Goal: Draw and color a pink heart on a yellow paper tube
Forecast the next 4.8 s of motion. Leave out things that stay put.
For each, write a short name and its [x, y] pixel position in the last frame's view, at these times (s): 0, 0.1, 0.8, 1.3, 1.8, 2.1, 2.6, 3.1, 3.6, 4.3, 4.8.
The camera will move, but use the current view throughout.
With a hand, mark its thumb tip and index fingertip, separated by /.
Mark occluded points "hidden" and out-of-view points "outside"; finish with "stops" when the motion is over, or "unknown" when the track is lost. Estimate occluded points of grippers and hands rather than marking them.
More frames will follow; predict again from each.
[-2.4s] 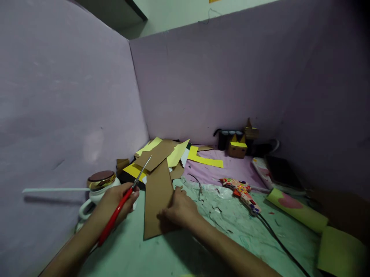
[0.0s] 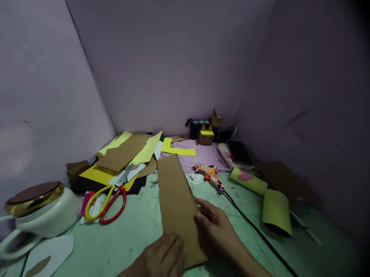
cardboard strip with white printed side: [123, 152] [123, 152] [123, 152] [123, 152] [123, 152] [123, 152] [123, 152] [122, 152] [131, 168] [170, 208] [105, 177]
cardboard strip with green printed side: [178, 204] [179, 209] [178, 209] [177, 197] [174, 192] [174, 194] [169, 193] [171, 198] [176, 197] [193, 202] [170, 148]
left hand: [178, 261]/[185, 254] [178, 264]/[184, 259] [170, 274]/[184, 260] [175, 239]/[179, 249] [173, 213]/[173, 219] [173, 215]/[172, 218] [173, 242]/[178, 231] [113, 160]/[112, 162] [124, 190]/[124, 185] [153, 215]/[145, 202] [85, 206]/[78, 206]
right hand: [193, 214]/[188, 202] [200, 232]/[199, 204] [193, 268]/[184, 251] [189, 236]/[189, 244] [181, 208]/[192, 216] [188, 226]/[184, 203] unknown

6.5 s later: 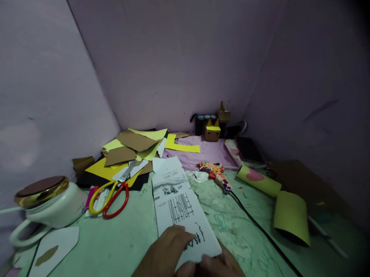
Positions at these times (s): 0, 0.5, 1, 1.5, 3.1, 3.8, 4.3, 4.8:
cardboard strip with white printed side: [178, 204] [175, 210] [175, 212] [174, 212] [183, 197] [181, 186] [183, 195] [181, 197]
left hand: [189, 261]/[194, 237] [176, 266]/[185, 246] [177, 276]/[190, 259] outside/[192, 259] [180, 248]/[179, 259] [180, 230]/[180, 244] [179, 246]/[187, 251] [180, 246]/[185, 251]

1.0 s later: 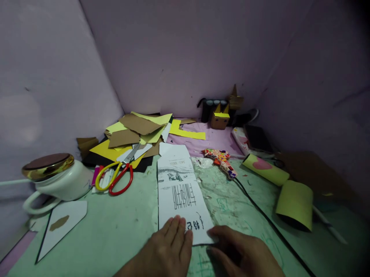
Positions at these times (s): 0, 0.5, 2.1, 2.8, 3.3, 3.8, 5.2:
cardboard strip with white printed side: [180, 192] [179, 192] [188, 190] [187, 182] [187, 187] [187, 187] [192, 195]
left hand: [179, 247]/[191, 234] [175, 252]/[194, 234] [183, 225]/[181, 234] [183, 209]/[183, 221] [181, 222]/[188, 227] [184, 223]/[188, 227] [186, 256]/[190, 229]

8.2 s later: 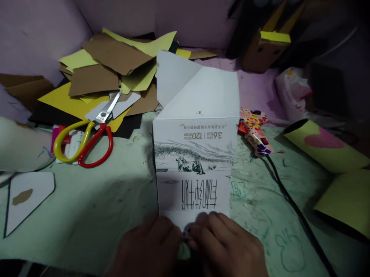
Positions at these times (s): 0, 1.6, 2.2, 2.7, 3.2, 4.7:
cardboard strip with white printed side: [195, 158] [189, 155] [188, 174] [188, 187] [191, 183] [192, 180]
left hand: [164, 240]/[176, 247] [166, 227]/[174, 235] [172, 250]/[183, 247] [174, 254]/[181, 255] [169, 259]/[191, 256] [170, 225]/[175, 235]
right hand: [194, 232]/[190, 235] [228, 232]/[218, 228] [221, 266]/[206, 255] [238, 269]/[216, 243] [226, 253]/[204, 236] [216, 228]/[219, 237]

